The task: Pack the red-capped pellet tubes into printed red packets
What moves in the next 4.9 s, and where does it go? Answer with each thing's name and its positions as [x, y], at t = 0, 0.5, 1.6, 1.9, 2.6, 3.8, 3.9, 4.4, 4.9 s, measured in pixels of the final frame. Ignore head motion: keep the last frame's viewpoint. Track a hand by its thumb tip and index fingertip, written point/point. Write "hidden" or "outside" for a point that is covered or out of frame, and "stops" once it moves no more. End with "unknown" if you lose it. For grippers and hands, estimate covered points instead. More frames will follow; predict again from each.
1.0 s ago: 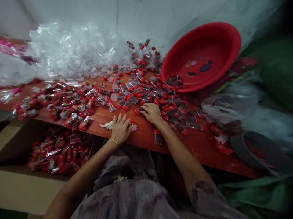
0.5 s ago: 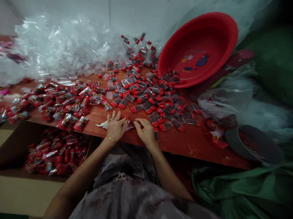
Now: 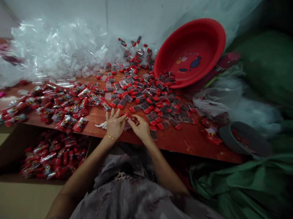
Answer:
printed red packet: [127, 122] [133, 125] [138, 127] [135, 126] [132, 119] hidden hidden hidden hidden
red-capped pellet tube: [153, 133] [153, 133] [144, 139] [142, 135] [136, 129] hidden hidden hidden hidden
printed red packet: hidden [127, 120] [127, 120] [127, 120] [127, 120] [127, 120] [127, 120] [128, 123] [137, 117]
red-capped pellet tube: hidden hidden hidden hidden hidden [148, 117] [149, 117] [149, 129] [155, 127]
left hand: [126, 119]/[127, 115] [135, 124]/[133, 124] [138, 123]/[136, 128] [138, 126]/[136, 128] [135, 124]/[137, 127] [96, 105]/[102, 108] [84, 100]/[95, 103] [127, 122]/[127, 119] [135, 122]/[131, 119]
right hand: [129, 120]/[130, 117] [136, 124]/[134, 131] [148, 140]/[143, 139] [146, 136]/[141, 135] [139, 130]/[135, 129] [142, 119]/[145, 115] [149, 120]/[150, 115] [146, 129]/[145, 126] [137, 120]/[135, 126]

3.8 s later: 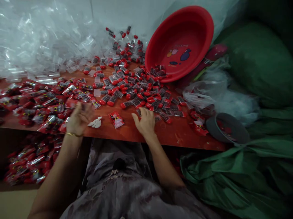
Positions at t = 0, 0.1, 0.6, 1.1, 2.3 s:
printed red packet: [117, 120] [117, 120] [117, 120] [125, 115] [128, 125]
red-capped pellet tube: [139, 113] [140, 113] [140, 125] [145, 123] [143, 133]
left hand: [81, 103]/[88, 106] [67, 99]/[81, 101] [117, 119]/[118, 116] [124, 119]/[121, 116] [125, 120]/[123, 122]
right hand: [133, 115]/[136, 111] [140, 116]/[141, 111] [137, 125]/[136, 122] [127, 117]/[125, 123] [141, 136]/[138, 133]

